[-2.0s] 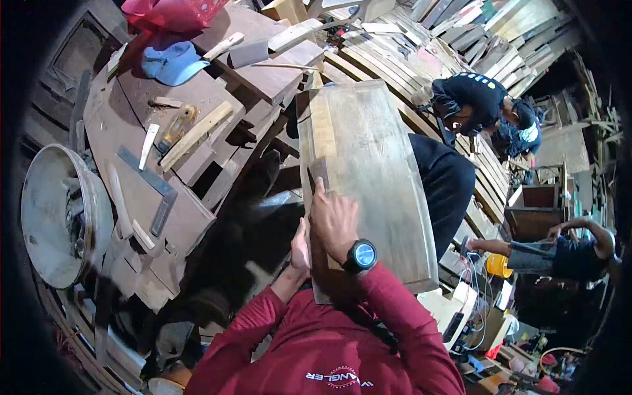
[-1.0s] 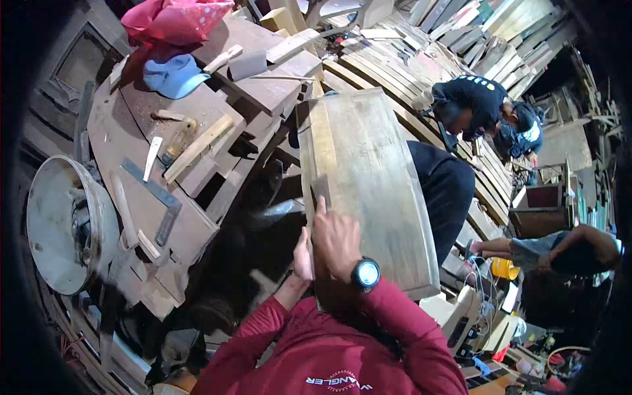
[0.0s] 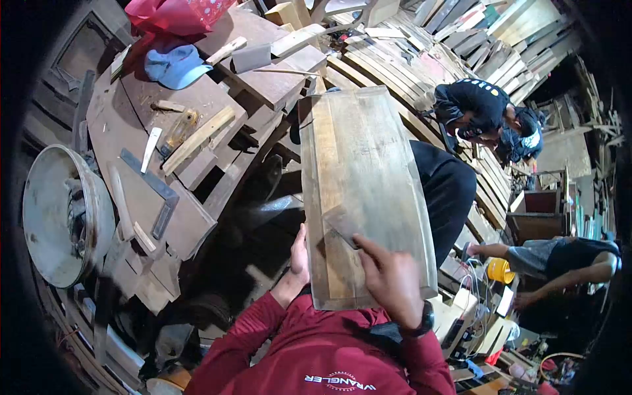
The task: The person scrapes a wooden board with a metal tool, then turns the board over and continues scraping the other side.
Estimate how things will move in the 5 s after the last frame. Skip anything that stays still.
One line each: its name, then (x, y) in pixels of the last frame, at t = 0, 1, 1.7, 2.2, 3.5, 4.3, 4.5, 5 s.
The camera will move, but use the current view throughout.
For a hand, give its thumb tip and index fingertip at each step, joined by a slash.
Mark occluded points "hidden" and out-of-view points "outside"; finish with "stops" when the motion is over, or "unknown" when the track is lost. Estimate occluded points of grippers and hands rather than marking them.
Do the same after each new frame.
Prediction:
metal scraper: (343, 228) (418, 213) (424, 212) (412, 177) (404, 162) (402, 170) (399, 156) (398, 141)
right hand: (364, 255)/(360, 238) (437, 239)/(435, 224) (436, 235)/(435, 222) (422, 207)/(419, 190) (408, 190)/(408, 174) (409, 197)/(408, 179) (406, 185)/(404, 169) (403, 171)/(403, 159)

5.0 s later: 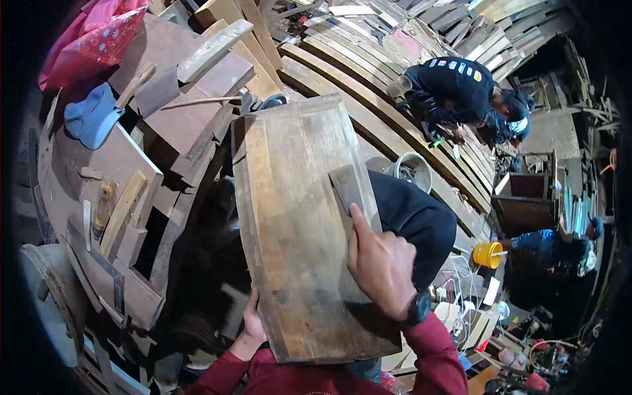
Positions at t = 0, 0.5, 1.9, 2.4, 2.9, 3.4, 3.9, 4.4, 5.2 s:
metal scraper: (349, 193) (348, 193) (340, 174) (338, 173) (349, 189) (342, 166) (333, 149) (332, 151) (331, 144)
right hand: (354, 239)/(356, 218) (358, 240)/(360, 214) (351, 207)/(348, 192) (348, 198)/(348, 186) (359, 210)/(357, 198) (351, 192)/(353, 184) (344, 175)/(348, 168) (338, 167)/(344, 165) (334, 156)/(338, 153)

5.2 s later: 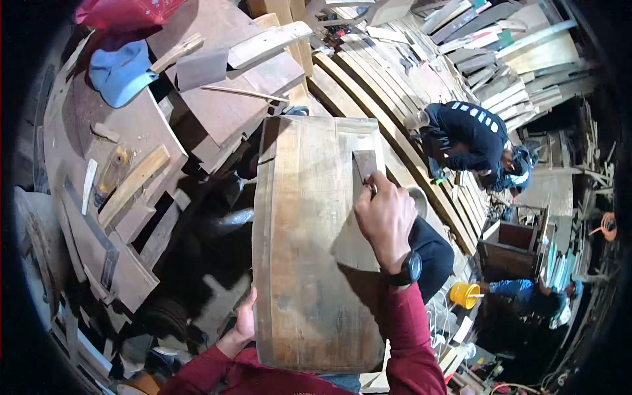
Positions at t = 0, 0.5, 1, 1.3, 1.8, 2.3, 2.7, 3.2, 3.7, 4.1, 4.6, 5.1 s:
rectangular wooden board: (320, 241) (319, 239) (319, 239) (321, 242) (322, 240) (322, 239) (320, 262) (318, 277) (324, 275) (319, 271) (326, 286) (323, 287)
metal scraper: (367, 171) (366, 158) (368, 175) (371, 231) (383, 304) (369, 290) (338, 308) (411, 374) (477, 329) (421, 335) (370, 329) (370, 329)
left hand: (249, 284)/(275, 280) (249, 283)/(274, 280) (250, 284)/(275, 282) (252, 284)/(278, 281) (251, 283)/(275, 280) (252, 283)/(275, 279) (251, 286)/(273, 281) (258, 290)/(281, 282) (256, 290)/(274, 279) (260, 298)/(277, 288) (267, 316)/(276, 295) (261, 318)/(277, 304)
right hand: (369, 183)/(371, 180) (368, 172)/(368, 168) (376, 198)/(378, 194) (377, 261)/(376, 250) (390, 335)/(390, 322) (373, 325)/(374, 310) (335, 351)/(341, 328) (425, 377)/(413, 364) (468, 347)/(467, 349) (421, 349)/(412, 336) (371, 352)/(375, 334) (368, 353)/(376, 336)

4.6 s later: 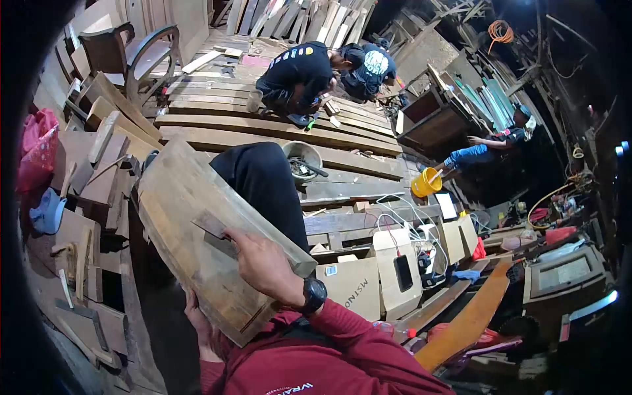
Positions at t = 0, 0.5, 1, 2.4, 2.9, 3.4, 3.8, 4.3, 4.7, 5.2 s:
metal scraper: (215, 227) (223, 231) (218, 237) (214, 226) (197, 213) (213, 228) (209, 226) (212, 221) (211, 228) (215, 213)
right hand: (241, 248)/(229, 231) (250, 255)/(240, 236) (240, 259)/(233, 243) (231, 246)/(224, 229) (208, 231)/(210, 228) (224, 246)/(220, 235) (222, 239)/(217, 228) (226, 238)/(220, 225) (220, 238)/(219, 233) (229, 231)/(222, 219)

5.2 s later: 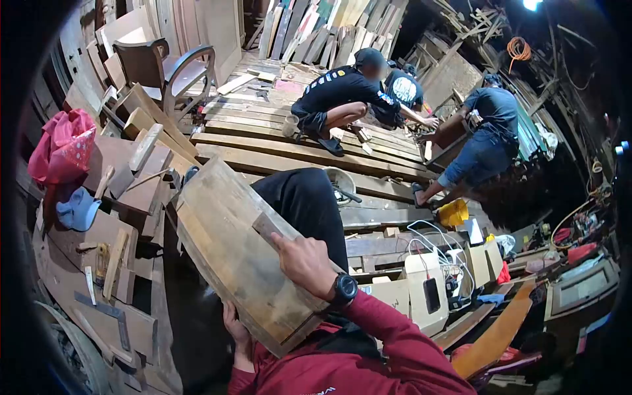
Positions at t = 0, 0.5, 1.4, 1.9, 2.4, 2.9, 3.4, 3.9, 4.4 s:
rectangular wooden board: (252, 254) (251, 254) (253, 255) (251, 254) (254, 253) (251, 255) (243, 253) stops
metal scraper: (268, 230) (267, 234) (268, 238) (259, 240) (250, 230) (245, 222) (242, 241) (237, 237) (230, 228)
right hand: (282, 248)/(274, 236) (282, 253)/(274, 240) (280, 254)/(274, 243) (266, 246)/(263, 242) (262, 246)/(259, 237) (261, 240)/(255, 231) (253, 249)/(250, 241) (252, 246)/(250, 239) (251, 240)/(247, 236)

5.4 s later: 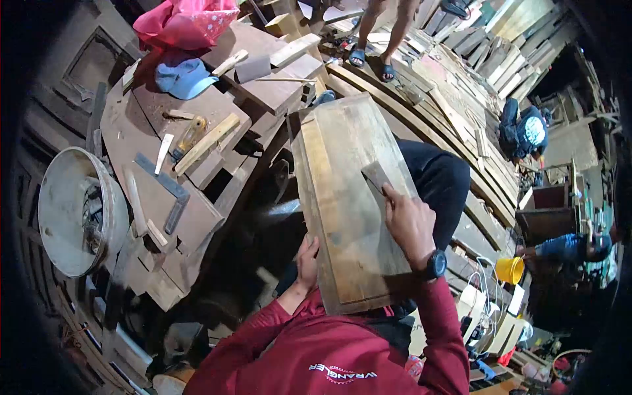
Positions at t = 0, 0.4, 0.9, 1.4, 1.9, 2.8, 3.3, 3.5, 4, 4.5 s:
metal scraper: (377, 179) (376, 195) (366, 179) (361, 187) (371, 199) (373, 185) (379, 182) (382, 194) (378, 180) (382, 196)
right hand: (392, 204)/(387, 191) (389, 210)/(386, 199) (381, 198)/(380, 190) (373, 212)/(370, 197) (379, 213)/(380, 201) (383, 201)/(383, 196) (389, 203)/(388, 194) (389, 210)/(387, 199) (387, 204)/(385, 193) (391, 219)/(389, 201)

